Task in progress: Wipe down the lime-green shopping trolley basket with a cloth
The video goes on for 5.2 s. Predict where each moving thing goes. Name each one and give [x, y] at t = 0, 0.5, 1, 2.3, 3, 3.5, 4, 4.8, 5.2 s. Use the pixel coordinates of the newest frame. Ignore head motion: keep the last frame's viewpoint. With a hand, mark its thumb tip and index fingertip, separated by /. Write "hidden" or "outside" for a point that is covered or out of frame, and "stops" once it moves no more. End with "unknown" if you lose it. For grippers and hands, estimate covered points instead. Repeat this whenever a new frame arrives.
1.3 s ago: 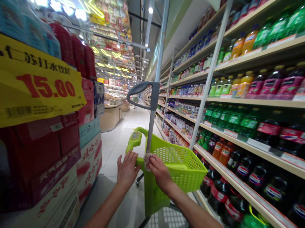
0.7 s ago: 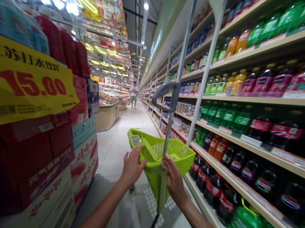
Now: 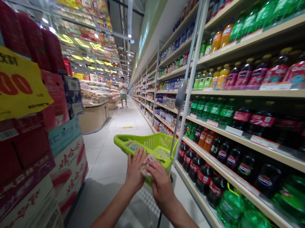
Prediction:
lime-green shopping trolley: [152, 155] [151, 154] [155, 155] [154, 158] [155, 159] [154, 159] [153, 160] [157, 160] [153, 161]
crumpled whitish cloth: [148, 165] [152, 159] [151, 154] [159, 153] [144, 149] [143, 148] [131, 149] [147, 157] [142, 162]
left hand: [146, 163]/[148, 153] [144, 162]/[145, 154] [142, 163]/[144, 153] [156, 160]/[160, 150] [143, 156]/[147, 147] [145, 156]/[148, 147] [131, 156]/[136, 147] [145, 166]/[150, 158] [139, 170]/[146, 161]
right hand: [158, 175]/[149, 167] [161, 170]/[152, 160] [157, 164]/[149, 156] [171, 162]/[170, 151] [173, 163]/[172, 151] [172, 164]/[172, 151] [172, 164]/[173, 152] [179, 157]/[176, 151] [173, 166]/[167, 163]

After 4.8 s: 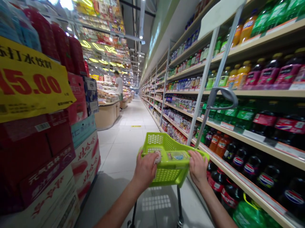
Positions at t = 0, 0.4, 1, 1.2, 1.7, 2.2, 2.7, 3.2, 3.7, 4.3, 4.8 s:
lime-green shopping trolley: [167, 160] [162, 161] [159, 168] [160, 168] [158, 169] [161, 169] [163, 168] [162, 169] [163, 167] [162, 165] [160, 162]
crumpled whitish cloth: [157, 156] [151, 161] [173, 167] [164, 163] [143, 161] [144, 162] [126, 163] [139, 166] [158, 167] [150, 162] [184, 176]
left hand: [155, 164]/[160, 157] [149, 168]/[155, 160] [167, 173]/[173, 165] [161, 170]/[166, 163] [144, 168]/[150, 161] [141, 169]/[147, 161] [123, 171]/[127, 162] [133, 174]/[139, 165] [149, 174]/[156, 165] [148, 169]/[154, 160] [178, 174]/[183, 168]
right hand: [190, 159]/[186, 153] [184, 167]/[177, 164] [191, 174]/[188, 170] [199, 172]/[195, 169] [181, 173]/[178, 167] [187, 169]/[184, 166] [182, 173]/[179, 166] [178, 177]/[174, 167] [179, 176]/[173, 167] [189, 174]/[182, 164] [187, 183]/[183, 169]

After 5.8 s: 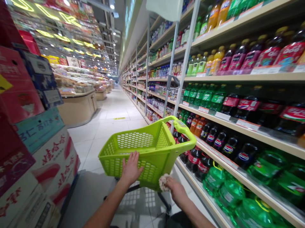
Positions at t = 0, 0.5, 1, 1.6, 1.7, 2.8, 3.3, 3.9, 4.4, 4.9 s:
crumpled whitish cloth: [164, 182] [161, 175] [153, 182] [137, 194] [133, 189] [124, 182] [128, 180] [108, 190] [102, 155] [115, 155]
left hand: [140, 167]/[138, 153] [144, 171]/[143, 156] [144, 183]/[151, 165] [138, 180]/[134, 188] [135, 182]/[132, 189] [122, 181]/[122, 179] [126, 186]/[125, 184] [113, 182]/[115, 179] [91, 190]/[95, 188] [103, 171]/[104, 168]
right hand: [169, 184]/[161, 182] [162, 177]/[155, 175] [159, 184]/[153, 183] [137, 205]/[136, 183] [134, 209]/[132, 186] [130, 178]/[128, 177] [127, 181]/[133, 170] [112, 207]/[107, 184] [98, 166]/[94, 162] [111, 168]/[109, 165]

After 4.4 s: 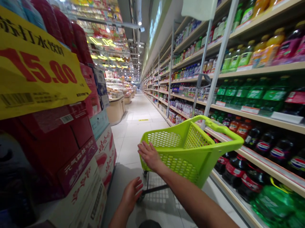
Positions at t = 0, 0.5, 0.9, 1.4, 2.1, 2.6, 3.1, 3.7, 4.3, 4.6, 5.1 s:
lime-green shopping trolley: [183, 151] [183, 151] [182, 150] [180, 149] [183, 152] [187, 154] [191, 154] [193, 160] [193, 160] [193, 160] [189, 154]
crumpled whitish cloth: [144, 149] [154, 150] [162, 150] [175, 163] [185, 154] [189, 160] [192, 166] [167, 179] [148, 156] [152, 169] [168, 158]
left hand: [137, 179]/[140, 177] [146, 163]/[146, 160] [149, 164]/[149, 158] [160, 162]/[166, 150] [166, 168]/[171, 155] [169, 169]/[172, 156] [175, 172]/[175, 157] [169, 175]/[169, 180] [137, 173]/[137, 169] [141, 171]/[142, 165] [157, 170]/[161, 156]
right hand: [142, 157]/[139, 154] [152, 162]/[149, 159] [159, 161]/[155, 157] [173, 170]/[170, 168] [187, 164]/[180, 159] [192, 169]/[185, 163] [198, 176]/[188, 169] [168, 196]/[164, 181] [146, 166]/[141, 162] [153, 177]/[148, 174] [169, 171]/[164, 165]

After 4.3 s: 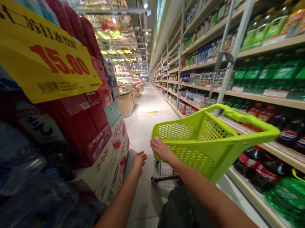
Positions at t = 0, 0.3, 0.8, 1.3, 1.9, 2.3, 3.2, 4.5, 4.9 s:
crumpled whitish cloth: [154, 141] [159, 151] [173, 142] [184, 149] [200, 152] [209, 158] [256, 132] [202, 143] [186, 146]
left hand: [145, 154]/[145, 151] [148, 153]/[149, 148] [163, 152]/[166, 141] [169, 154]/[174, 143] [181, 154]/[186, 142] [190, 154]/[194, 142] [194, 159]/[198, 143] [174, 156]/[176, 142] [169, 158]/[170, 144]
right hand: [153, 149]/[149, 145] [159, 159]/[155, 156] [174, 154]/[169, 148] [185, 157]/[179, 153] [202, 160]/[194, 154] [209, 163]/[202, 155] [258, 148]/[254, 136] [205, 155]/[198, 146] [190, 157]/[183, 150]

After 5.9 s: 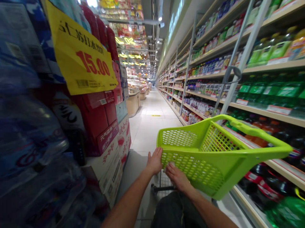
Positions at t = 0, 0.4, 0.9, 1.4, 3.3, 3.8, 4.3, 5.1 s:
lime-green shopping trolley: [205, 155] [203, 155] [205, 152] [203, 149] [203, 151] [202, 146] [197, 143] [196, 143]
crumpled whitish cloth: [169, 167] [164, 165] [175, 157] [188, 156] hidden [233, 142] [211, 143] [203, 148]
left hand: [159, 163]/[163, 148] [154, 158]/[158, 144] [162, 161]/[168, 148] [172, 161]/[178, 150] [180, 163]/[180, 149] [176, 160]/[178, 147] [176, 158]/[179, 146] [200, 148]/[201, 146]
right hand: [168, 171]/[162, 169] [163, 169]/[158, 167] [177, 165]/[171, 161] [188, 165]/[182, 159] unknown

